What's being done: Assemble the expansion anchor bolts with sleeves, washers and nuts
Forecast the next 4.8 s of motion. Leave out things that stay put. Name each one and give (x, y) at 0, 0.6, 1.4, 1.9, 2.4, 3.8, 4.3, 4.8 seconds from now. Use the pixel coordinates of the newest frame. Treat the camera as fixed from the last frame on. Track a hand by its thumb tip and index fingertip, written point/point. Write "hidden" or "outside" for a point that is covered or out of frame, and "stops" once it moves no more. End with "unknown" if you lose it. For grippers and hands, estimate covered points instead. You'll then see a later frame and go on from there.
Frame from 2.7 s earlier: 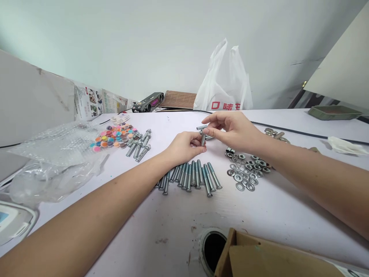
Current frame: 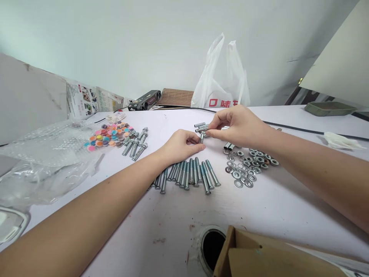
small split lock washer: hidden hidden (216, 131) (203, 133) (202, 136) hidden hidden hidden
right hand: (209, 134)/(211, 135) (208, 136)/(203, 137) (212, 139)/(219, 141) (202, 130)/(216, 137) (235, 149)/(246, 148) (206, 140)/(202, 135) (200, 138)/(204, 136) (206, 131)/(206, 137)

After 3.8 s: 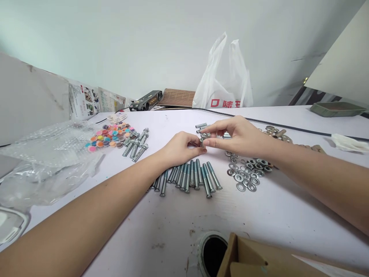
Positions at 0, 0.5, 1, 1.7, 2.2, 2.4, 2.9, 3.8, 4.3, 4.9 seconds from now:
steel anchor bolt with sleeve: (202, 143) (203, 143) (201, 144) (201, 143) (201, 143) (201, 142) (201, 144) (164, 141) (146, 140) (146, 140)
steel anchor bolt: (214, 176) (214, 176) (214, 176) (214, 176) (214, 176) (214, 176) (214, 176) (214, 176) (217, 179) (209, 142)
left hand: (208, 151)/(202, 154) (207, 151)/(201, 154) (206, 151)/(201, 155) (207, 151)/(200, 155) (207, 151)/(200, 155) (207, 151)/(200, 155) (207, 152)/(201, 156) (150, 146)/(142, 143) (193, 139)/(187, 145) (219, 131)/(211, 145)
right hand: (207, 142)/(203, 137) (201, 140)/(205, 137) (206, 133)/(207, 139) (213, 129)/(206, 133) (205, 129)/(204, 142) (219, 119)/(224, 149) (216, 122)/(216, 145) (233, 142)/(245, 142) (214, 179)/(237, 184) (215, 143)/(236, 152)

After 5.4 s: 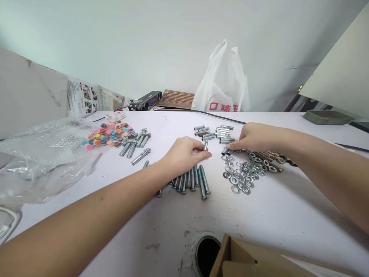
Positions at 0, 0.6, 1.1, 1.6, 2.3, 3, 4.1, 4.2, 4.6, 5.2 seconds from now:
steel expansion sleeve: (225, 152) (217, 144) (207, 135) (206, 141) (203, 151) stops
flat steel washer: hidden hidden hidden hidden (222, 159) (222, 159) (220, 158) (221, 159) (221, 159) (217, 148)
right hand: (226, 148)/(248, 148) (237, 153)/(247, 154) (209, 140)/(209, 144) (210, 145)/(203, 143) (246, 158)/(249, 156) (231, 159)/(246, 163) (221, 158)/(225, 160) (220, 159)/(224, 161) (220, 159)/(220, 159) (214, 146)/(219, 147)

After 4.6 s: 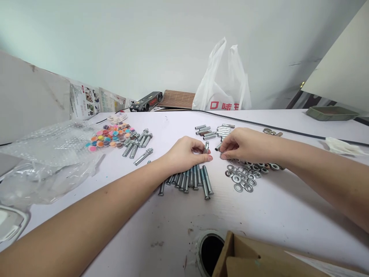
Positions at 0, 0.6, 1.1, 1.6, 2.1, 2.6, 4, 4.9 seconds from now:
flat steel washer: (223, 157) (218, 146) (215, 140) (208, 146) (207, 147) stops
steel hex nut: hidden hidden hidden hidden (240, 151) hidden (206, 145) (205, 145)
right hand: (222, 157)/(222, 157) (216, 144)/(220, 145) (213, 138)/(219, 139) (208, 138)/(216, 144) (222, 144)/(229, 147) (236, 154)/(241, 155) (215, 141)/(217, 152) (242, 117)/(253, 149)

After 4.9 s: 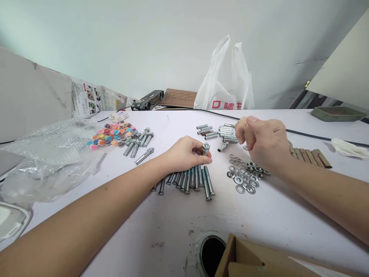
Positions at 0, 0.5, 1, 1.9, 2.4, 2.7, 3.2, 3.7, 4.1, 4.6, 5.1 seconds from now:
steel anchor bolt: (206, 150) (206, 145) (145, 155) (147, 150) stops
steel expansion sleeve: (205, 153) (174, 155) (144, 156) hidden hidden hidden hidden hidden hidden hidden hidden
steel expansion sleeve: (223, 147) (223, 147) (223, 147) (223, 147) (225, 150) (223, 127) (217, 137) (214, 151) (213, 150) (215, 152) (214, 154)
flat steel washer: hidden hidden hidden hidden hidden hidden hidden (231, 174) (230, 173) (215, 143) (213, 149)
steel anchor bolt: hidden hidden (209, 181) hidden hidden (203, 192) (242, 198) stops
left hand: (213, 161)/(210, 160) (210, 155)/(206, 155) (156, 148)/(144, 149) (226, 179)/(205, 183) (206, 186)/(202, 194) (214, 151)/(204, 160) (217, 154)/(209, 160) (213, 162)/(208, 165) (218, 157)/(209, 160) (219, 160)/(212, 162) (219, 160)/(211, 162)
right hand: (246, 117)/(256, 150) (223, 141)/(209, 142) (219, 144)/(213, 134) (223, 141)/(249, 146) (223, 148)/(238, 151) (222, 127)/(228, 140) (219, 138)/(219, 142) (244, 166)/(250, 166) (233, 180)/(235, 182) (215, 137)/(227, 147) (220, 141)/(226, 148)

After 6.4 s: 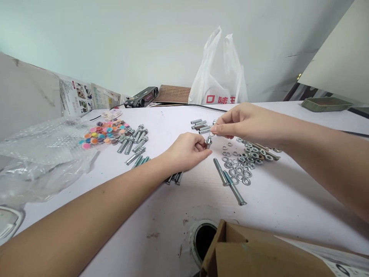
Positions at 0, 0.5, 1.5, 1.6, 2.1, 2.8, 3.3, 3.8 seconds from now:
small split lock washer: (212, 132) (208, 141) hidden hidden hidden hidden hidden hidden

